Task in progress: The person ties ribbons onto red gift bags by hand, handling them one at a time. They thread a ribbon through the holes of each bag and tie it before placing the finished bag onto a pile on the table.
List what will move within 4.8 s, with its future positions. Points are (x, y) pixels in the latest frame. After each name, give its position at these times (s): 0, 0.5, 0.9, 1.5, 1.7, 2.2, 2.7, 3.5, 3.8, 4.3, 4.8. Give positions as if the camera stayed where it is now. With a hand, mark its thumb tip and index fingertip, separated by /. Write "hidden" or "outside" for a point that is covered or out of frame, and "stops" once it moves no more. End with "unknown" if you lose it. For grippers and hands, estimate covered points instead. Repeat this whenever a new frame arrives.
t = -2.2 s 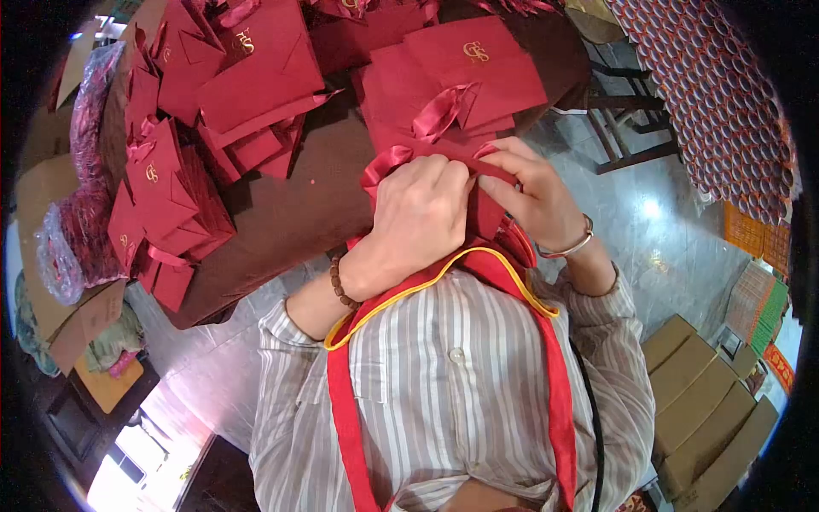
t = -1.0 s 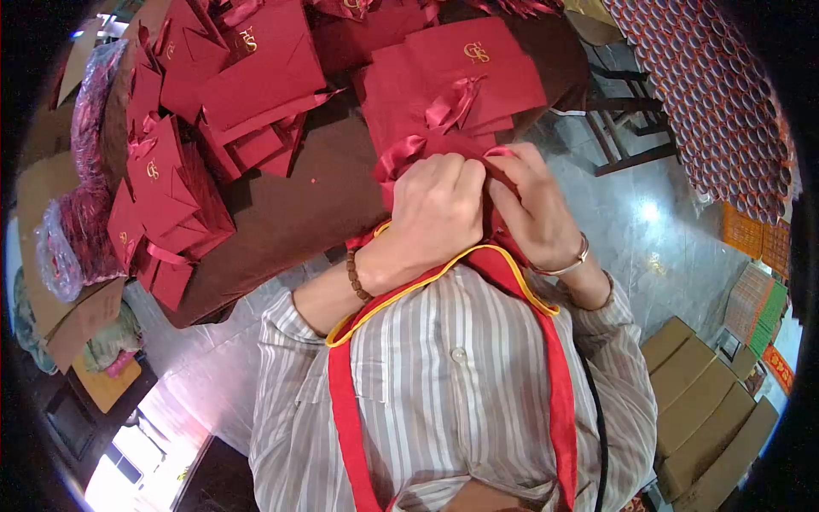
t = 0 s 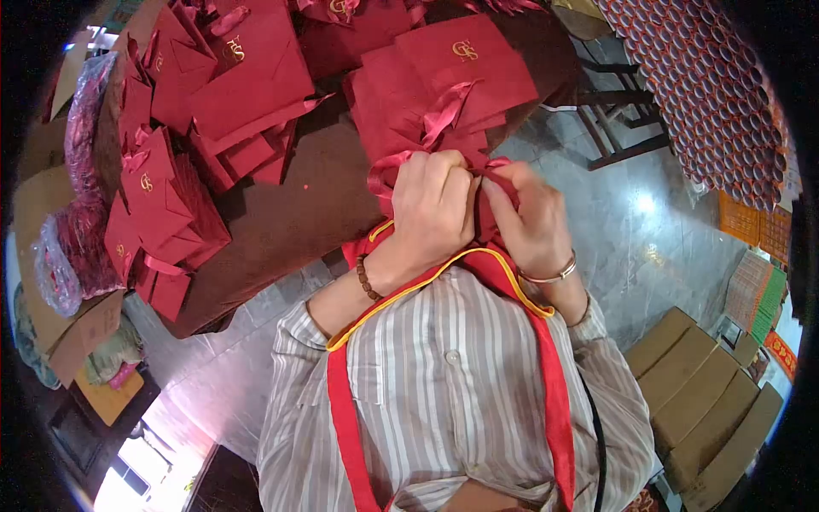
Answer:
red gift bag with gold logo: (484, 207) (480, 210) (469, 213) (438, 212) (430, 209) (404, 219) (426, 204) (435, 194) (429, 200) (395, 234) (368, 202)
red satin ribbon: (384, 173) (388, 160) (353, 186) (442, 205) (442, 201) (430, 175) (426, 186) (438, 167) (428, 188) (392, 208) (346, 145)
left hand: (472, 180)/(465, 180) (467, 197)/(468, 182) (456, 193)/(457, 184) (456, 165)/(448, 159) (461, 178)/(451, 179) (442, 76)/(438, 81) (404, 121)/(406, 99) (405, 138)/(398, 89) (382, 200)/(377, 156) (375, 248)/(378, 195) (345, 190)/(338, 145)
right hand: (495, 184)/(497, 173) (500, 192)/(500, 177) (485, 204)/(492, 179) (460, 208)/(476, 172) (461, 202)/(477, 167) (437, 238)/(439, 212) (469, 195)/(473, 173) (476, 190)/(484, 162) (478, 207)/(477, 179) (429, 220)/(414, 212) (356, 162)/(344, 118)

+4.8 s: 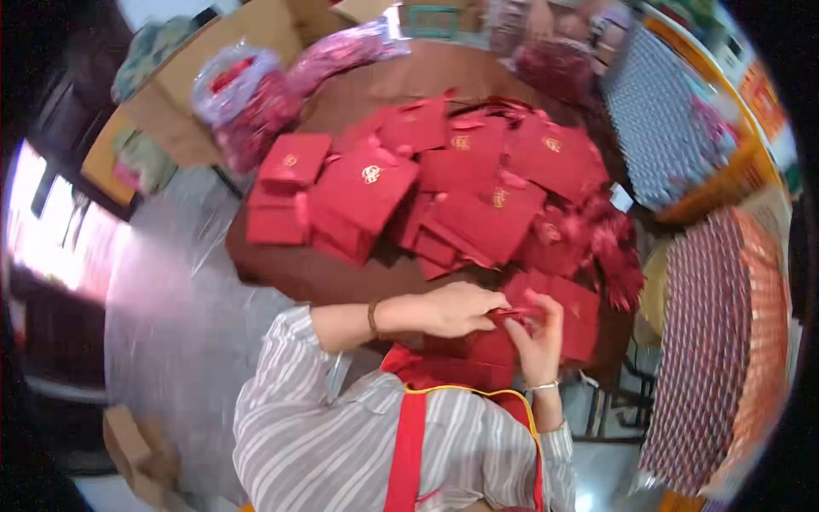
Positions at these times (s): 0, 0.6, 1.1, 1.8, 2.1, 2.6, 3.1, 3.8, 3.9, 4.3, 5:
red gift bag with gold logo: (476, 343) (277, 110) (372, 247) (304, 147) (313, 153) stops
red gift bag with gold logo: (573, 320) (573, 320) (573, 320) (573, 320) (573, 320) (573, 320) (594, 313) (554, 360) (560, 346) (568, 346) (527, 377)
red satin ribbon: (512, 312) (240, 135) (404, 186) hidden hidden hidden hidden hidden hidden hidden hidden
left hand: (491, 329)/(505, 307) (239, 118)/(239, 109) (371, 194)/(381, 171) (323, 115)/(333, 109) (325, 128)/(327, 109) (316, 165)/(290, 157) (383, 174)/(386, 160) (560, 327)/(600, 313) (568, 318)/(600, 292) (572, 318)/(584, 305) (549, 351)/(561, 347)
right hand: (508, 323)/(525, 302) (503, 322)/(503, 315) (596, 361)/(608, 355) (579, 344)/(591, 344) (583, 344)/(592, 340) (594, 344)/(600, 334) (613, 338)/(623, 320) (594, 321)/(591, 310) (603, 317)/(597, 309) (622, 362)/(617, 356) (552, 374)/(566, 366)

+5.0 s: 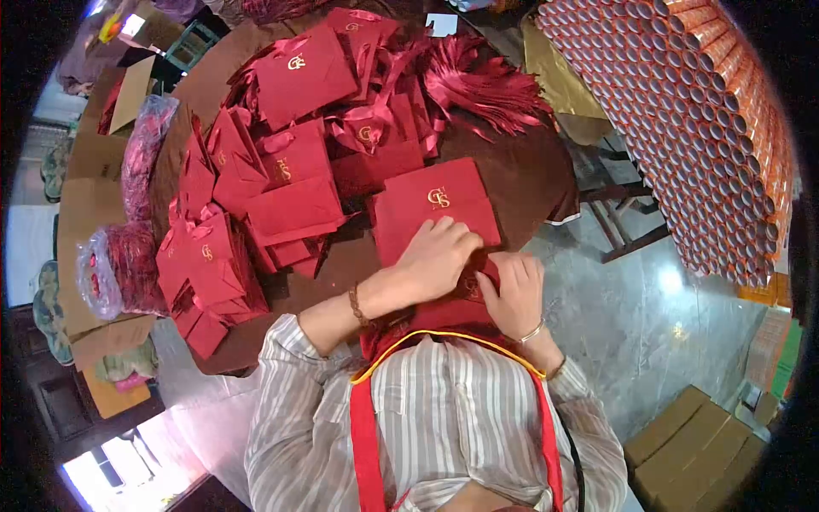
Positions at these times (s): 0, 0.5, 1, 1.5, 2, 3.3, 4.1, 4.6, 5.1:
red gift bag with gold logo: (463, 292) (464, 290) (470, 295) (475, 297) (466, 300) (477, 309) (476, 316) (448, 307) (437, 314)
red satin ribbon: hidden hidden (293, 247) (336, 300) (345, 288) (358, 287) (380, 291) (376, 304) (397, 289)
left hand: (461, 253)/(473, 238) (476, 143)/(478, 139) (127, 197)/(135, 165) (435, 265)/(440, 259) (444, 269)/(442, 264) (445, 281)/(449, 276) (453, 288)/(452, 280) (437, 257)/(443, 253) (444, 276)/(441, 274)
right hand: (484, 273)/(492, 256) (478, 263)/(488, 257) (476, 268)/(473, 255) (475, 266)/(473, 269) (462, 268)/(462, 265) (471, 274)/(464, 262) (472, 276)/(464, 268) (459, 281)/(459, 263) (455, 296)/(457, 283)

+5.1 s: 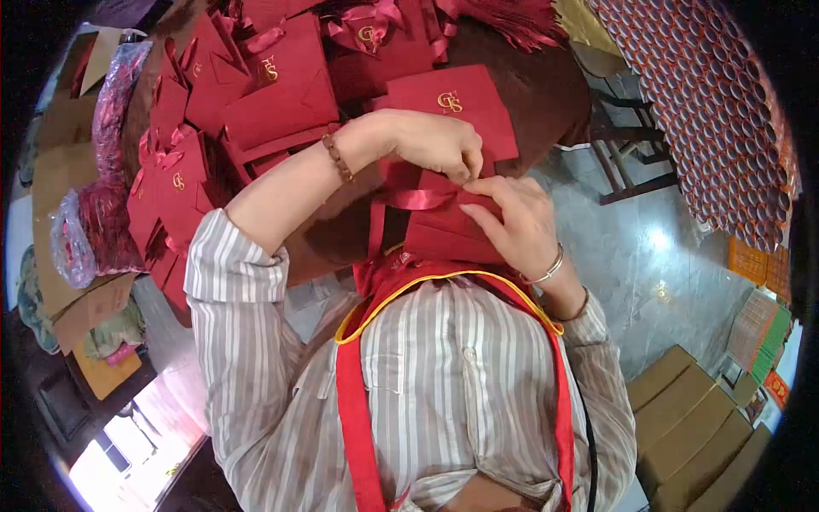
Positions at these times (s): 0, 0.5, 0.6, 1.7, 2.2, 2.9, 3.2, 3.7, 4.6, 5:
red gift bag with gold logo: (450, 230) (454, 230) (454, 232) (466, 215) (475, 217) (467, 209) (464, 214) (462, 213) (470, 217) (484, 223)
red satin ribbon: (403, 200) (412, 221) (412, 216) (440, 184) (459, 172) (452, 232) (405, 161) (423, 189) (453, 173) (452, 164)
left hand: (461, 184)/(455, 183) (460, 192)/(454, 185) (465, 188)/(458, 181) (448, 168)/(452, 162) (439, 208)/(423, 191) (437, 248)/(460, 237) (340, 147)/(353, 137) (397, 125)/(410, 121) (455, 173)/(463, 170) (482, 204)/(480, 197)
right hand: (475, 207)/(479, 190) (475, 209)/(478, 189) (476, 206)/(479, 186) (507, 181)/(509, 170) (502, 201)/(516, 191) (500, 194)/(503, 187) (502, 192)/(501, 188) (501, 193)/(503, 186) (504, 196)/(502, 193) (508, 201)/(502, 193)

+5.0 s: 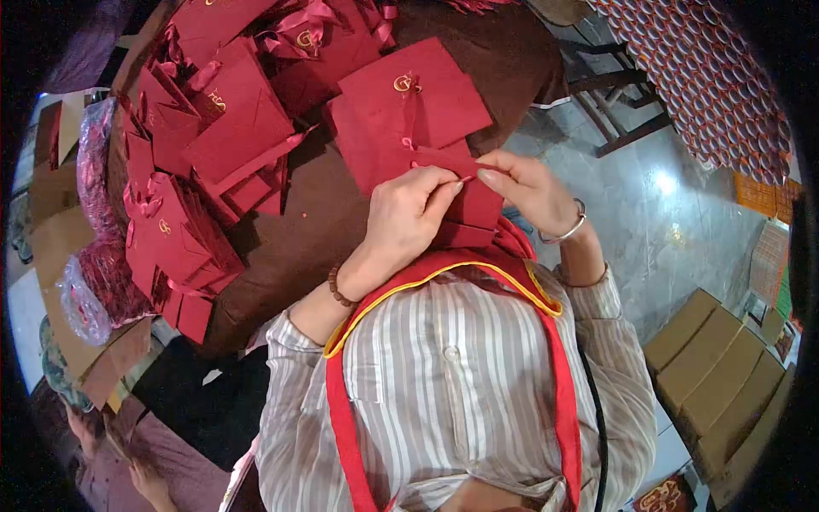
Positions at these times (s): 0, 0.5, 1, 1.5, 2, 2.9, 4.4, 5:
red gift bag with gold logo: (463, 205) (475, 206) (438, 176) (397, 204) (473, 178) (481, 213) (407, 230) (490, 221)
red satin ribbon: (415, 151) (416, 146) (425, 148) (413, 138) (437, 132) (431, 136) (433, 223) (458, 200)
left hand: (455, 186)/(452, 180) (461, 185)/(453, 184) (475, 205)/(467, 201) (469, 202)/(462, 189) (476, 197)/(468, 191) (463, 183)/(459, 174) (472, 90)/(467, 95) (393, 106)/(416, 106)
right hand: (484, 177)/(477, 169) (484, 187)/(479, 171) (493, 191)/(488, 176) (488, 187)/(482, 170) (496, 190)/(503, 177) (490, 198)/(489, 182) (459, 227)/(457, 217) (527, 180)/(533, 170)

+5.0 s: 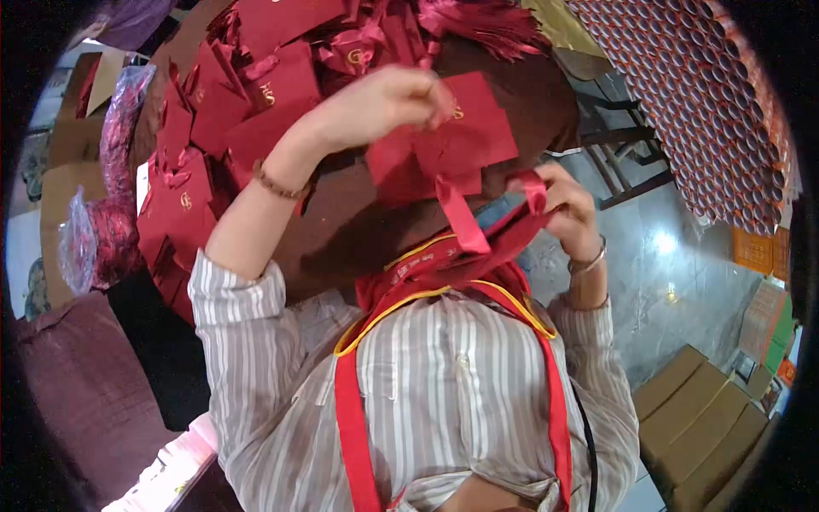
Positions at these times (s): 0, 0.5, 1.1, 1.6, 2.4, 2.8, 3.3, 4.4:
red gift bag with gold logo: (493, 246) (514, 206) (477, 226) (478, 237) (498, 226) (496, 217) (475, 220) (467, 238)
red satin ribbon: (467, 224) (531, 118) (510, 170) (479, 162) (506, 150) (507, 146) (488, 150) (468, 154)
red satin ribbon: hidden hidden hidden hidden hidden (479, 14) outside (360, 153)
left hand: (426, 134)/(444, 137) (478, 137)/(486, 114) (456, 193)/(448, 152) (458, 209)/(454, 174) (486, 59)/(497, 54) (494, 32)/(494, 28) unknown
right hand: (529, 213)/(536, 205) (520, 140)/(508, 113) (519, 165)/(513, 166) (475, 192)/(488, 198) (498, 182)/(506, 189) (500, 181)/(504, 184) (481, 180)/(485, 184) (471, 201)/(473, 202)

